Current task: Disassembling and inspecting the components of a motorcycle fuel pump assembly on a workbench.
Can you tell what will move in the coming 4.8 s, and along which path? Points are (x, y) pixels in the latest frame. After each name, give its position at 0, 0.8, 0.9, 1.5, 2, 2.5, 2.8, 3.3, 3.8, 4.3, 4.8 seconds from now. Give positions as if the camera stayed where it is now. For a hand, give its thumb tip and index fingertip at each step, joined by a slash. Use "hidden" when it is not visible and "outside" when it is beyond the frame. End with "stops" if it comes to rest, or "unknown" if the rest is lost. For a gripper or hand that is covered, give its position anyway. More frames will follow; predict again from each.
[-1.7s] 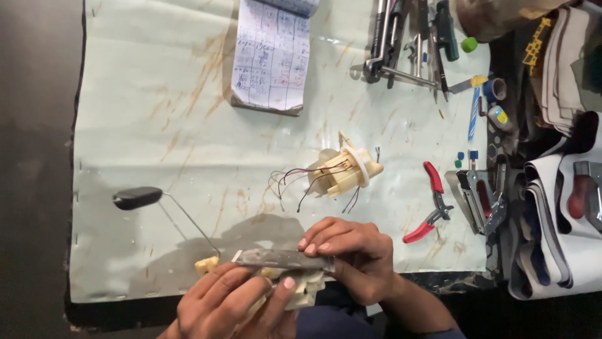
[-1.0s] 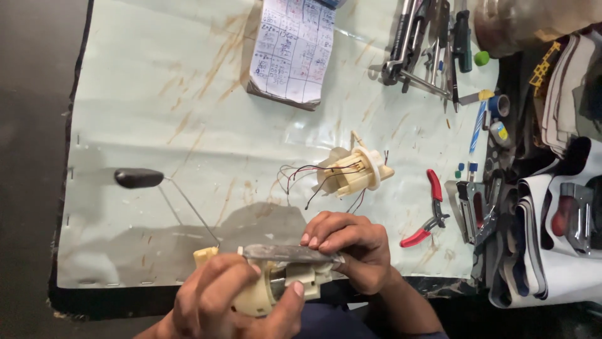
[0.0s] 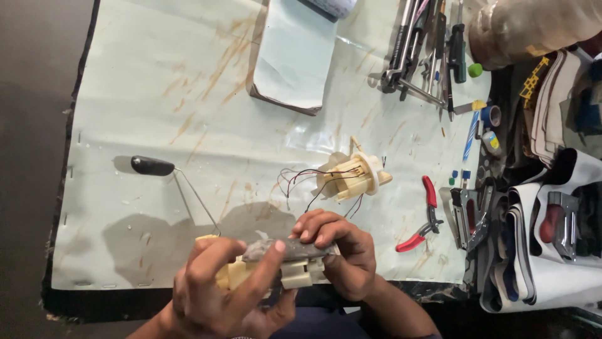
cream fuel pump body with float arm: (246, 275) (246, 275) (245, 272) (258, 266) (260, 269) (259, 237) (260, 234) (265, 242) (264, 231) (260, 228) (258, 228)
gray mesh fuel strainer: (288, 250) (290, 253) (290, 250) (298, 245) (304, 278) (293, 274) (330, 285) (310, 271) (304, 249) (297, 238) (295, 239)
left hand: (294, 283)/(280, 264) (292, 285)/(277, 246) (291, 281)/(276, 243) (299, 284)/(267, 232) (294, 305)/(245, 225) (287, 291)/(266, 213) (282, 280)/(264, 210) (282, 288)/(274, 216) (284, 272)/(283, 231) (278, 249)/(286, 231) (276, 251)/(282, 230)
right hand: (323, 260)/(321, 249) (301, 305)/(313, 247) (300, 302)/(314, 245) (299, 301)/(322, 244) (303, 315)/(347, 283) (299, 315)/(324, 299) (331, 310)/(356, 297) (337, 288)/(333, 277) (330, 269)/(313, 247) (328, 249)/(310, 238) (331, 254)/(314, 240)

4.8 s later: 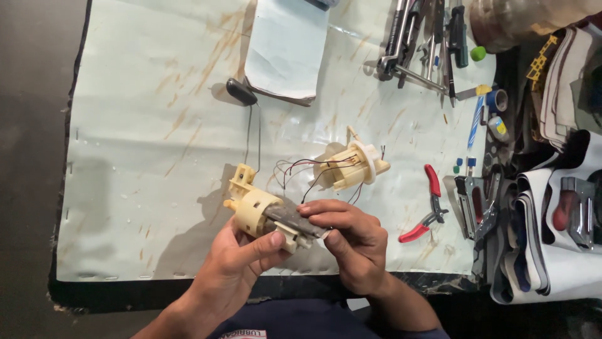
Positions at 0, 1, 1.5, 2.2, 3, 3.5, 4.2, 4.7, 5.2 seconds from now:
cream fuel pump body with float arm: (257, 210) (260, 211) (285, 218) (259, 259) (256, 261) (246, 236) (221, 246) (220, 262) (246, 241)
gray mesh fuel strainer: (293, 220) (298, 234) (339, 216) (307, 241) (296, 232) (319, 217) (318, 228) (313, 246) (322, 248)
cream flanged pump housing with wires: (356, 165) (356, 165) (356, 165) (356, 165) (352, 176) (335, 203) (339, 217) (341, 225) (338, 234)
left hand: (275, 232)/(282, 213) (276, 244)/(281, 219) (272, 278)/(243, 226) (285, 273)/(289, 232) (284, 264)/(276, 229) (292, 236)/(294, 210) (266, 248)/(286, 226) (257, 254)/(293, 247) (274, 240)/(304, 218)
right hand: (330, 234)/(313, 221) (281, 258)/(317, 232) (334, 251)/(360, 207) (312, 291)/(331, 229) (365, 148)/(350, 157) (367, 165)/(349, 180) (350, 172)/(339, 191) (347, 182)/(337, 203) (338, 183)/(330, 204)

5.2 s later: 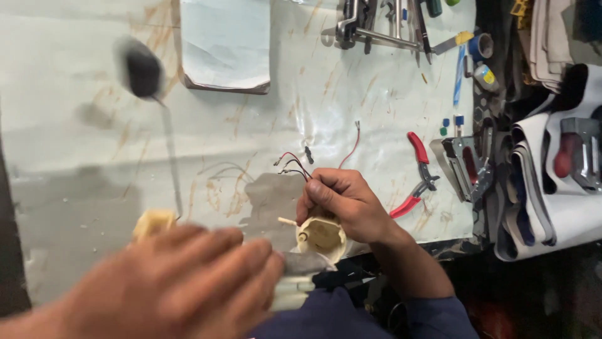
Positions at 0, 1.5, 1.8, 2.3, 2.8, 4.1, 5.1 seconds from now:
cream fuel pump body with float arm: (212, 273) (159, 166) (159, 160) (165, 171) (199, 275) (232, 264) (243, 249)
gray mesh fuel strainer: (296, 264) (160, 85) (157, 85) (170, 96) (289, 265) (296, 245) (306, 243)
cream flanged pump housing with wires: (322, 237) (345, 218) (345, 213) (342, 214) (337, 229) (338, 241) (334, 248)
left hand: (246, 263)/(270, 238) (91, 103)/(177, 119) (88, 101)/(168, 115) (95, 118)/(168, 133) (226, 289)/(245, 252) (244, 253)/(258, 246) (272, 268)/(275, 245)
right hand: (315, 182)/(312, 205) (341, 155)/(335, 179) (344, 149)/(338, 172) (340, 151)/(335, 172) (350, 180)/(340, 199) (330, 192)/(324, 205) (314, 187)/(313, 213)

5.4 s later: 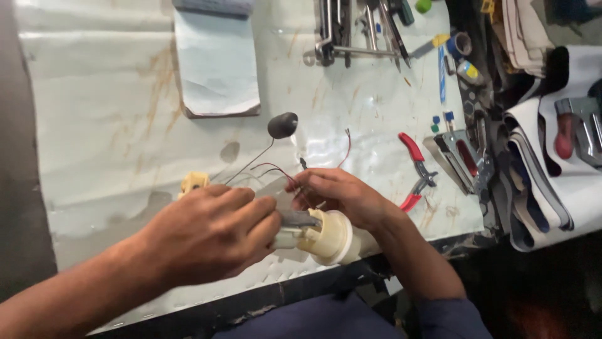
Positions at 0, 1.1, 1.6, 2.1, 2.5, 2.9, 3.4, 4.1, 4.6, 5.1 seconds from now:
cream fuel pump body with float arm: (235, 226) (212, 241) (217, 238) (218, 235) (232, 241) (234, 257) (237, 253) (260, 247) (263, 247) (254, 243)
gray mesh fuel strainer: (293, 219) (266, 210) (262, 210) (263, 208) (268, 217) (267, 226) (263, 225) hidden hidden hidden
cream flanged pump housing with wires: (329, 235) (326, 198) (333, 201) (327, 203) (321, 213) (320, 220) (317, 223) (305, 228) stops
left hand: (259, 233)/(257, 222) (252, 257)/(242, 222) (249, 259)/(239, 222) (258, 260)/(249, 224) (269, 263)/(257, 220) (269, 273)/(254, 238) (270, 266)/(258, 229) (286, 268)/(278, 180) (293, 262)/(291, 193) (267, 256)/(289, 210)
right hand: (309, 184)/(298, 198) (315, 219)/(323, 158) (321, 206)/(324, 210) (313, 213)/(325, 203) (308, 223)/(317, 217) (313, 236)/(315, 235) (302, 246)/(301, 243) (295, 241)/(289, 242) (296, 242)/(290, 245) (291, 262)/(285, 253)

